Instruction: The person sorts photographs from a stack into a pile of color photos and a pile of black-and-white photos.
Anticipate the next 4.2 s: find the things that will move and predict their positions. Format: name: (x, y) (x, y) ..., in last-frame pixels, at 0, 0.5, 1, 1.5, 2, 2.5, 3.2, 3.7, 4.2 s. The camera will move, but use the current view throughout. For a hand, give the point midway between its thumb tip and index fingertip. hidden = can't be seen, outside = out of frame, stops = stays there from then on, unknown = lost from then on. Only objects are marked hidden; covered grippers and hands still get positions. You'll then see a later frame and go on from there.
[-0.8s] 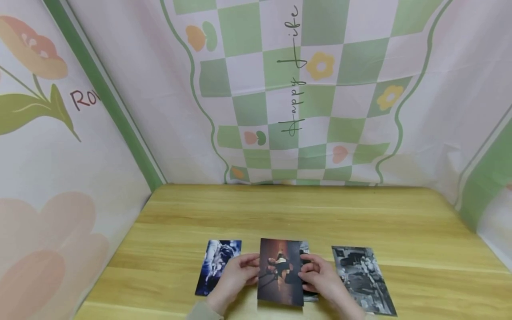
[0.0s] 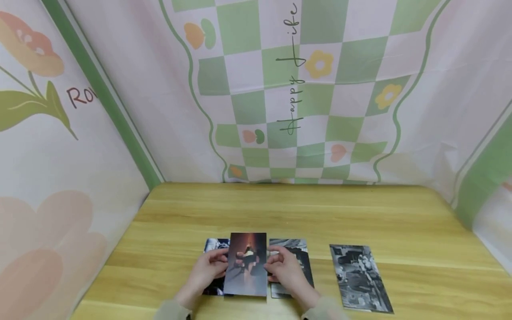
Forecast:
dark red color photo of a seated figure: (246, 263) (229, 264) (222, 264) stops
left hand: (239, 259) (222, 260) (214, 261) (213, 260) (213, 261) (212, 261) (225, 258) (243, 257) (263, 260)
right hand: (276, 257) (258, 260) (250, 260) (249, 262) (250, 262) (249, 263) (257, 258) (273, 256) (289, 260)

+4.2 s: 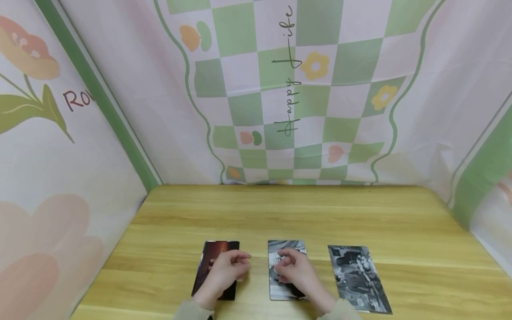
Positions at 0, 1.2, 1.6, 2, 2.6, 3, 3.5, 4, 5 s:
left hand: (261, 262) (285, 274) (284, 271) (283, 270) (283, 269) (283, 269) (283, 266) (283, 267) (287, 271)
right hand: (287, 262) (312, 265) (317, 266) (320, 267) (318, 268) (318, 269) (319, 267) (320, 266) (325, 264)

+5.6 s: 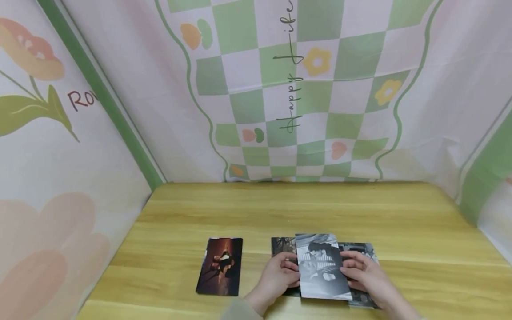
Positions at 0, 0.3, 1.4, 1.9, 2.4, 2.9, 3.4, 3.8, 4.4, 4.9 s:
black-and-white photo of two people by window blinds: (321, 265) (336, 263) (362, 272) stops
left hand: (311, 267) (326, 265) (351, 269) (352, 275) (353, 276) (353, 276) (353, 276) (352, 274) (344, 267) (326, 262)
right hand: (349, 262) (366, 261) (392, 271) (391, 271) (392, 272) (391, 272) (392, 272) (394, 268) (380, 262) (361, 260)

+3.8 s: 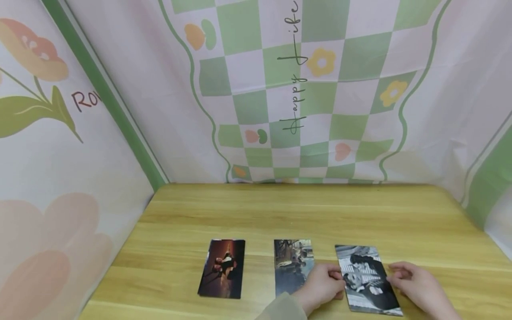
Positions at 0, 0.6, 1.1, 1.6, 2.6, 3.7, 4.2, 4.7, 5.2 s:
left hand: (356, 278) (348, 271) (329, 265) (308, 262) (282, 261) (282, 263) (284, 264) (285, 264) (288, 266)
right hand: (399, 272) (385, 266) (365, 264) (344, 263) (331, 269) stops

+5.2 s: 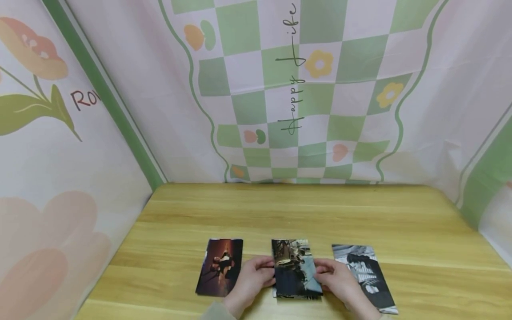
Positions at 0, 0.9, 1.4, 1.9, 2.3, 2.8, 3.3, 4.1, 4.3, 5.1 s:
color photo of an outdoor scene with blue tones: (295, 267) (293, 268) (286, 270) (270, 268) (256, 266) (238, 267) (228, 266) (222, 266) stops
left hand: (285, 265) (283, 266) (277, 267) (262, 264) (248, 264) (230, 265) (219, 264) (214, 263) stops
right hand: (324, 268) (323, 266) (316, 270) (301, 268) (286, 265) (267, 266) (256, 266) (251, 266) stops

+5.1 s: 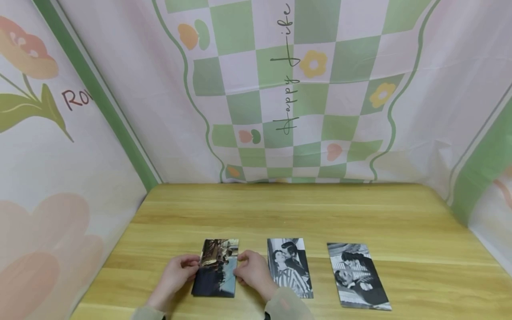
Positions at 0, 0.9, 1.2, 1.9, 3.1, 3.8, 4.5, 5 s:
left hand: (209, 263) (220, 262) (227, 262) (249, 264) (278, 270) stops
right hand: (246, 267) (258, 263) (263, 262) (280, 261) (313, 261) (320, 264) stops

